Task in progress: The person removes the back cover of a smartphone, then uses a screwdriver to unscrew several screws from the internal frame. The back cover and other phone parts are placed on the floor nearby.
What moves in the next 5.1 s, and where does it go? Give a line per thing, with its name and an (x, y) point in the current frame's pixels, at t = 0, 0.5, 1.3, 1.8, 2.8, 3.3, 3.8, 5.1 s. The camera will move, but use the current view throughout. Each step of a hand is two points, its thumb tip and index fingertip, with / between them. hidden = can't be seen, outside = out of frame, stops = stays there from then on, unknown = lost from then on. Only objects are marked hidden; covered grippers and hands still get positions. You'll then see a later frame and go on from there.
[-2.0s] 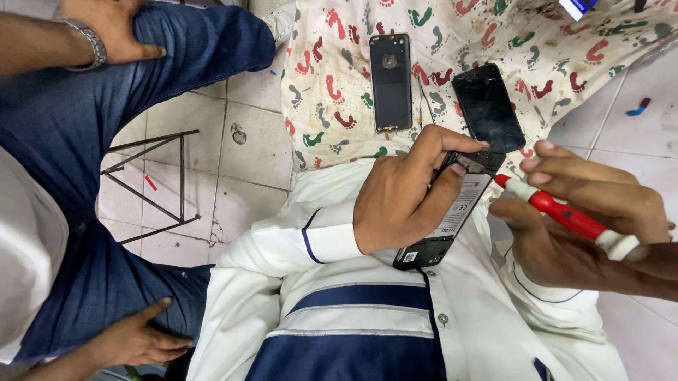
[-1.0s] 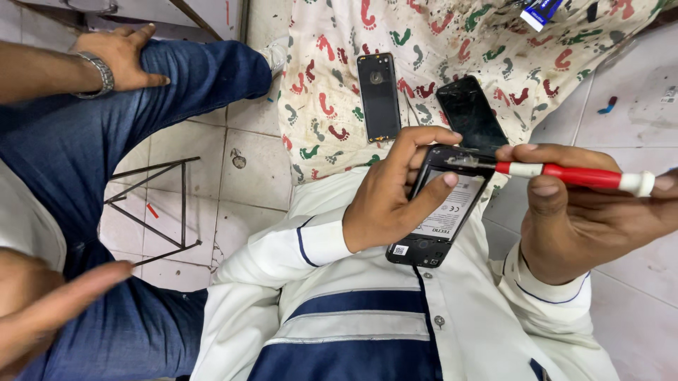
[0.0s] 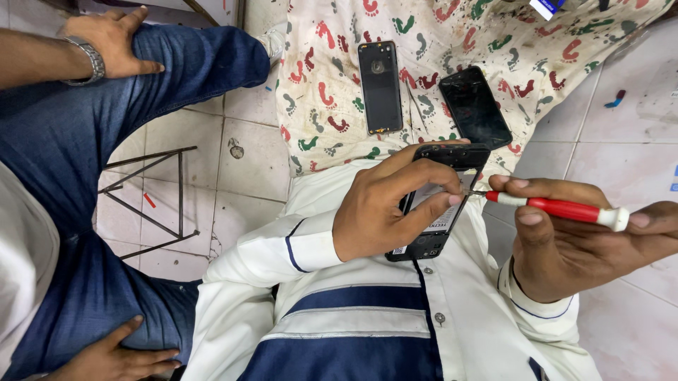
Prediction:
black smartphone with exposed battery: (439, 204) (440, 201) (435, 196) (403, 197) (410, 204) (411, 202) (415, 198) (414, 206)
red and white screwdriver: (549, 207) (561, 226) (550, 207) (552, 203) (516, 200) (508, 191) (554, 161) (562, 161)
left hand: (450, 201)/(451, 189) (439, 188)/(441, 181) (433, 191)/(431, 131) (413, 155)/(424, 141) (428, 165)/(428, 148) (427, 161)/(427, 146) (442, 167)/(455, 140) (455, 189)/(463, 174)
right hand: (534, 198)/(616, 191) (555, 220)/(641, 236) (534, 200)/(624, 211) (541, 198)/(639, 213) (466, 199)/(487, 172) (470, 184)/(517, 166) (554, 162)/(636, 147) (569, 162)/(626, 141)

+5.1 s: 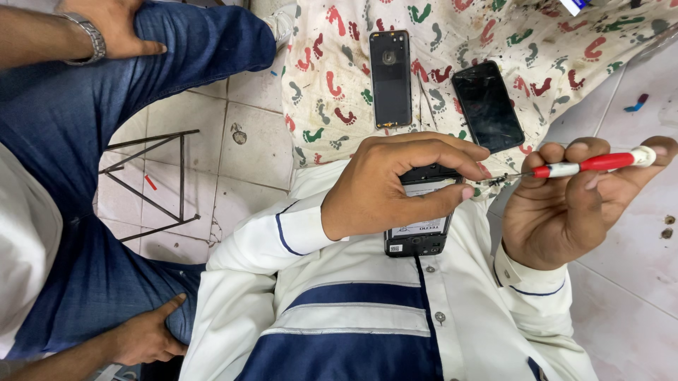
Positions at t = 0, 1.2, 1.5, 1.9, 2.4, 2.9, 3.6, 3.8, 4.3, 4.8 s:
red and white screwdriver: (577, 167) (558, 191) (546, 217) (561, 198) (566, 210) (549, 221) (555, 165) (557, 171) (560, 182) (543, 203)
left hand: (466, 194)/(475, 179) (449, 192)/(450, 179) (445, 189)/(448, 175) (449, 199)/(454, 185) (450, 194)/(459, 178) (451, 186)/(461, 172) (456, 189)/(471, 170) (450, 187)/(464, 169) (455, 186)/(460, 171) (446, 186)/(446, 170)
right hand: (586, 169)/(647, 150) (547, 186)/(640, 183) (538, 201)/(611, 196) (548, 196)/(633, 186) (549, 210)/(658, 214) (532, 209)/(542, 179) (553, 172)/(623, 151) (553, 173)/(636, 155) (551, 184)/(652, 171) (531, 190)/(583, 178)

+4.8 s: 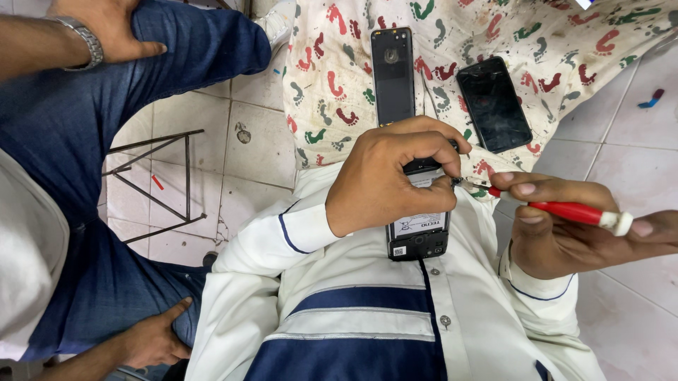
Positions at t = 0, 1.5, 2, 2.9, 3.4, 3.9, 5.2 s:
red and white screwdriver: (551, 206) (554, 193) (547, 205) (569, 184) (559, 243) (604, 244) (573, 203)
left hand: (449, 189)/(449, 174) (449, 184)/(450, 171) (447, 181)/(449, 168) (456, 191)/(462, 175) (450, 199)/(452, 181) (443, 185)/(439, 175) (425, 186)/(477, 138)
right hand: (538, 193)/(593, 181) (538, 191)/(638, 181) (533, 204)/(635, 213) (564, 187)/(657, 170) (577, 251)/(535, 230) (604, 253)/(611, 241) (563, 201)/outside

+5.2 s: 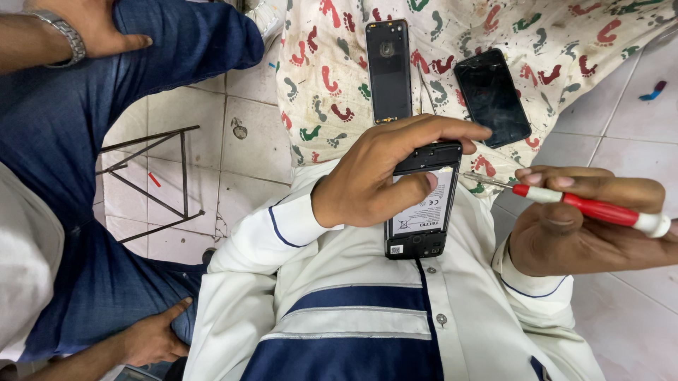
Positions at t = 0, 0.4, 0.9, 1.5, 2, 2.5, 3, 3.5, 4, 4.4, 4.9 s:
red and white screwdriver: (572, 201) (551, 203) (528, 189) (593, 183) (599, 201) (598, 214) (587, 199) (546, 191) (511, 185) (515, 179) (581, 167)
left hand: (420, 186)/(474, 137) (437, 128)/(481, 114) (447, 120)/(487, 109) (477, 164)/(473, 160) (473, 176)/(475, 173) (474, 186)/(477, 179) (476, 195)/(493, 140) (449, 181)/(475, 93) (438, 175)/(462, 90) (448, 171)/(471, 89) (479, 189)/(480, 132)
right hand: (562, 200)/outside (533, 180)/(614, 188) (504, 202)/(517, 163) (590, 187)/(604, 167) (613, 212)/(616, 181) (606, 227)/(611, 191) (572, 184)/(603, 179) (516, 178)/(576, 173) (483, 179)/(509, 146) (474, 180)/(505, 156) (553, 169)/(666, 158)

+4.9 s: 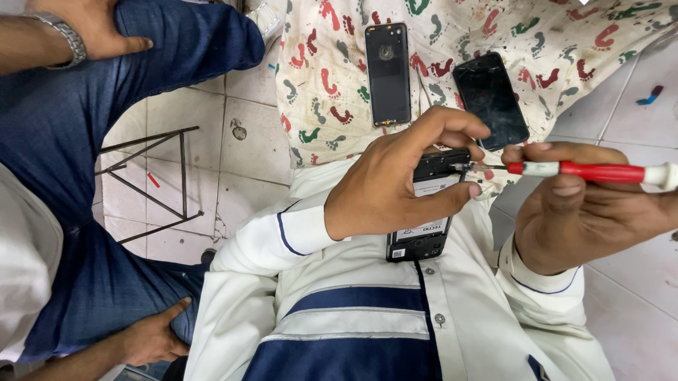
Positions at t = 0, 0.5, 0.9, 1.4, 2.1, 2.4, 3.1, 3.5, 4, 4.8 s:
red and white screwdriver: (577, 170) (580, 185) (580, 204) (568, 201) (576, 227) (581, 205) (510, 201) (504, 187) (502, 189) (596, 175)
left hand: (476, 193)/(477, 136) (466, 189)/(466, 179) (465, 198)/(470, 186) (463, 196)/(448, 186) (455, 188)/(450, 178) (463, 182)/(455, 172) (406, 110)/(467, 103) (418, 112)/(472, 107) (420, 108)/(465, 106) (463, 183)/(460, 165)
right hand: (550, 172)/(661, 163) (574, 185)/(670, 174) (572, 204)/outside (563, 204)/outside (566, 222)/(677, 246) (559, 199)/(670, 203) (485, 209)/(498, 172) (486, 191)/(523, 176) (474, 181)/(595, 183) (567, 185)/outside

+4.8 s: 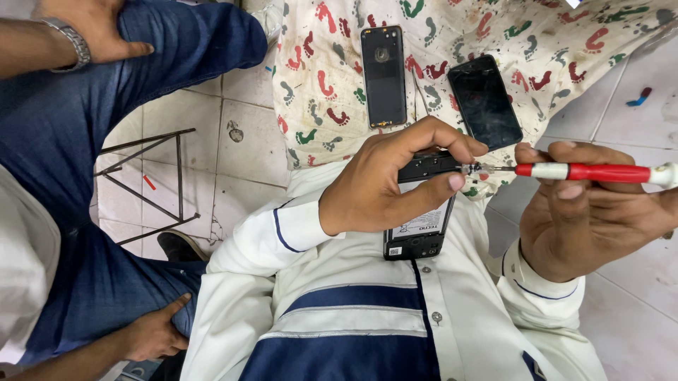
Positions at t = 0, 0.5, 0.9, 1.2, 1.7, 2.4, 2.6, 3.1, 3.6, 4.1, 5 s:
black smartphone with exposed battery: (422, 205) (425, 204) (423, 204) (423, 203) (421, 200) (419, 198) (421, 189) (429, 160) (418, 152) (422, 152) (416, 153)
red and white screwdriver: (585, 171) (571, 186) (574, 188) (574, 192) (577, 210) (560, 202) (571, 179) (491, 235) (460, 227) (452, 201) (441, 208)
left hand: (459, 180)/(456, 164) (462, 181)/(455, 169) (461, 179)/(452, 171) (463, 183)/(458, 172) (452, 165)/(452, 166) (458, 156)/(462, 148) (411, 92)/(463, 86) (398, 126)/(458, 141) (386, 116)/(450, 144) (392, 121)/(445, 127) (386, 118)/(439, 133)
right hand: (558, 182)/(665, 167) (553, 188)/(661, 180) (558, 189)/(658, 180) (559, 194)/(664, 189) (560, 201)/(668, 213) (533, 179)/(600, 172) (547, 185)/(616, 179) (488, 255)/(489, 221) (446, 222)/(508, 225) (441, 217)/(492, 212) (421, 219)/(482, 233)

